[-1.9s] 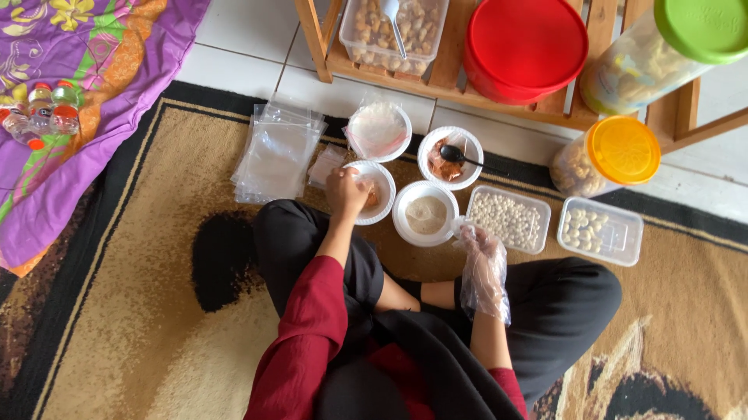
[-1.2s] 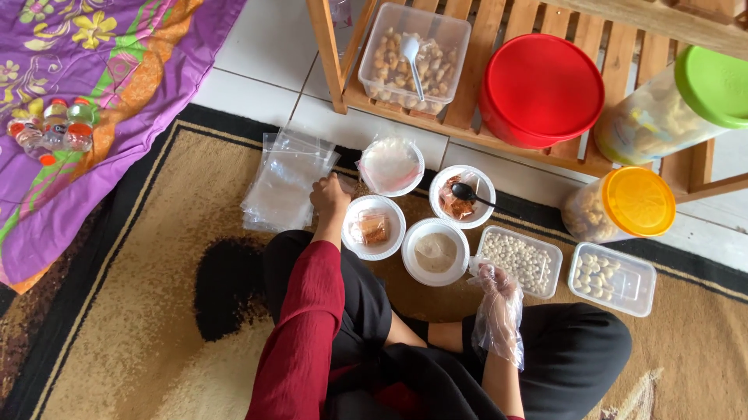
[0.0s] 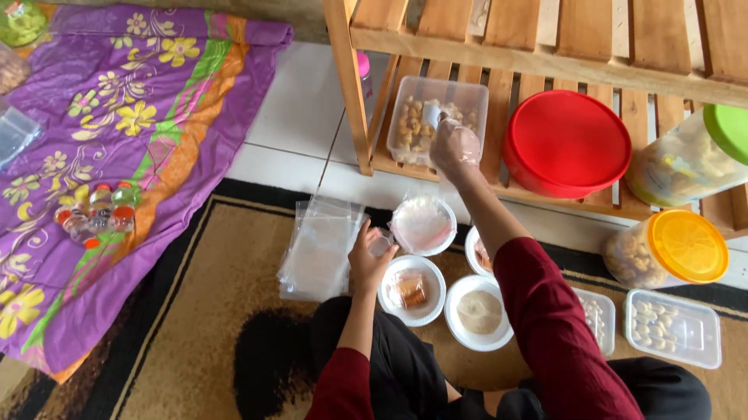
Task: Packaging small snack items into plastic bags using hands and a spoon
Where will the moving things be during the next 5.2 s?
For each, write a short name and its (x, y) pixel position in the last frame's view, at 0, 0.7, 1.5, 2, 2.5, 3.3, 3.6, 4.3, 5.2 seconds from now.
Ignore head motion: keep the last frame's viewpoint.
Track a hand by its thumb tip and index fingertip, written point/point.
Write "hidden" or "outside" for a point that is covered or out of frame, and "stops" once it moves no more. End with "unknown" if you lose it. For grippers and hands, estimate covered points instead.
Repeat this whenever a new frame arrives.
white plastic spoon: (435, 121) (462, 208) (557, 304) (555, 306) (578, 304) (677, 227) (561, 321) (540, 363) (542, 379)
small clear zip bag: (380, 243) (384, 245) (379, 252) (384, 255) (386, 256) (396, 256) (459, 300) (504, 346) (509, 358)
clear rectangular container lid: (594, 320) (594, 320) (594, 320) (580, 325) (620, 311) (691, 256) stops
left hand: (397, 247)/(368, 218) (401, 247)/(380, 218) (390, 255)/(375, 227) (393, 260)/(383, 230) (394, 261)/(385, 231) (408, 262)/(397, 231) (469, 308)/(465, 276) (511, 350)/(523, 326) (522, 368)/(528, 339)
right hand: (437, 142)/(444, 127) (484, 224)/(478, 212) (556, 359)/(549, 284) (559, 355)/(552, 286) (602, 351)/(575, 283) (671, 257)/(682, 226) (598, 343)/(594, 342) (600, 375)/(606, 375) (590, 386)/(595, 373)

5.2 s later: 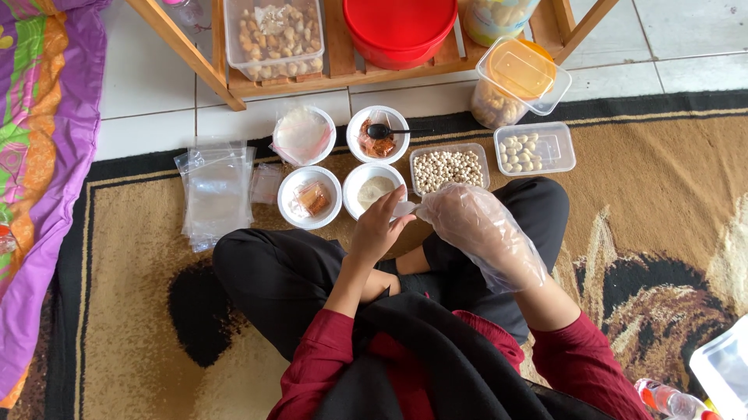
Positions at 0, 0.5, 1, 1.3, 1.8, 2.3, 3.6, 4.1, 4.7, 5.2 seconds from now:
white plastic spoon: (411, 209) (412, 200) (418, 193) (431, 162) (477, 153) (501, 140) (472, 173) (455, 179) (480, 158) (473, 166)
small clear zip bag: (399, 212) (395, 207) (380, 200) (391, 220) (404, 224) (403, 221) (424, 204) (425, 212) (395, 197) (399, 194)
left hand: (414, 218)/(403, 188) (401, 211)/(403, 185) (394, 202)/(378, 172) (389, 200)/(377, 176) (391, 243)/(383, 239) (401, 232)/(389, 236) (415, 205)/(410, 207) (435, 239)/(420, 186) (409, 211)/(393, 185) (411, 206)/(396, 182)
right hand: (448, 199)/(450, 187) (442, 195)/(439, 184) (436, 208)/(432, 195) (446, 182)/(442, 183) (465, 177)/(473, 174) (488, 166)/(496, 166) (428, 191)/(427, 182) (428, 202)/(423, 195) (493, 173)/(489, 167) (489, 160)/(494, 165)

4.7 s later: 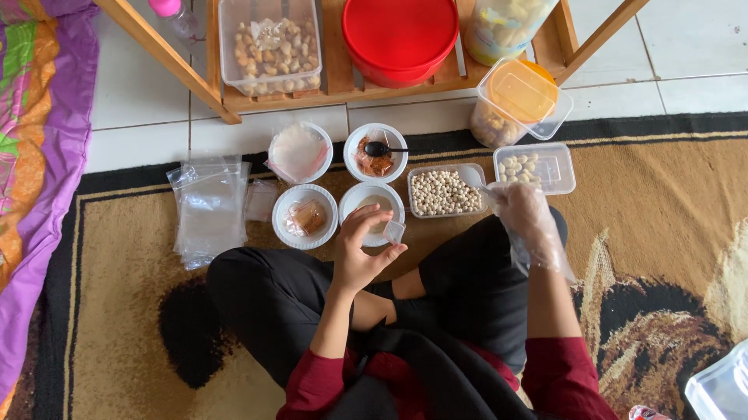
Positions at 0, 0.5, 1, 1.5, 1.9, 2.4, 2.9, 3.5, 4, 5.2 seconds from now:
white plastic spoon: (479, 183) (472, 187) (478, 182) (465, 173) (481, 171) (478, 181) (472, 190) (472, 184) (463, 167) (469, 168)
small clear zip bag: (393, 231) (397, 224) (420, 198) (431, 186) (432, 180) (427, 186) (427, 188) (427, 191) (433, 186) (433, 186)
left hand: (407, 246)/(391, 219) (409, 236)/(394, 212) (429, 206)/(422, 185) (439, 195)/(430, 179) (443, 185)/(429, 172) (435, 192)/(424, 177) (436, 194)/(425, 179) (434, 197)/(426, 182) (443, 191)/(429, 177) (441, 196)/(429, 179)
right hand: (492, 199)/(488, 192) (488, 182)/(493, 187) (502, 171)/(522, 170) (484, 176)/(487, 180) (501, 169)/(501, 174) (497, 175)/(506, 184) (494, 181)/(503, 184) (489, 182)/(496, 192) (485, 170)/(482, 168) (490, 170)/(489, 171)

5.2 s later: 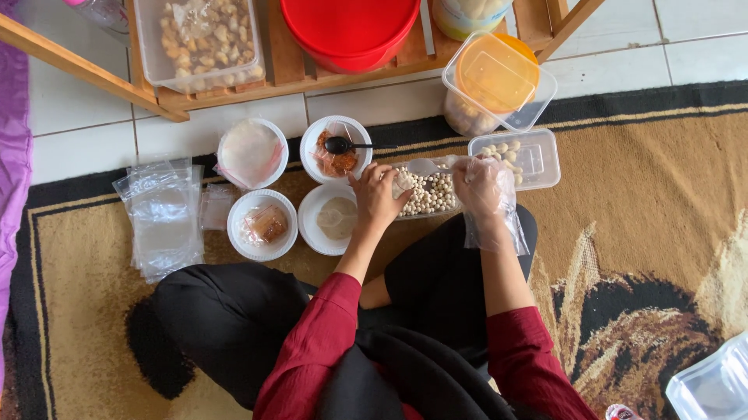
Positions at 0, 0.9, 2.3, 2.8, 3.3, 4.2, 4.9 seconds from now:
white plastic spoon: (434, 169) (444, 178) (439, 180) (441, 185) (437, 177) (445, 175) (443, 184)
right hand: (457, 171)/(456, 172) (462, 172)/(470, 183) (458, 179)/(455, 182) (462, 178)/(468, 190) (458, 176)/(459, 178) (470, 173)/(467, 174) (461, 178)/(462, 183)

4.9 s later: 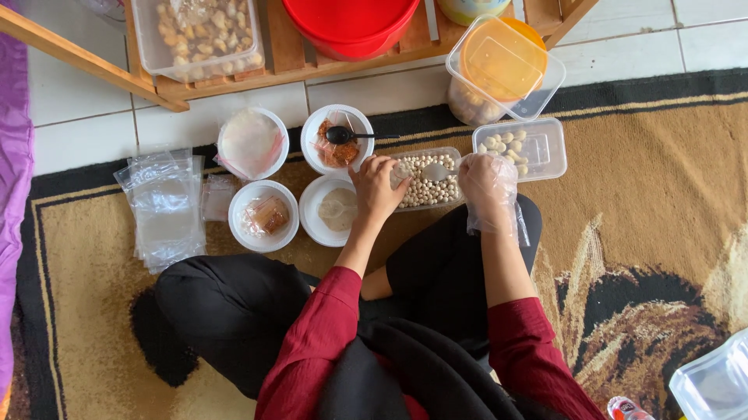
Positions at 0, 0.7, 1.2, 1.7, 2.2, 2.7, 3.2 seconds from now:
white plastic spoon: (445, 173) (429, 161) (444, 173) (438, 168) (428, 158) (444, 173) (437, 158)
right hand: (465, 167)/(465, 172) (455, 159)/(453, 160) (462, 168)/(465, 169) (456, 167)/(455, 168) (456, 160)/(454, 158) (462, 165)/(466, 169) (463, 157)/(458, 155)

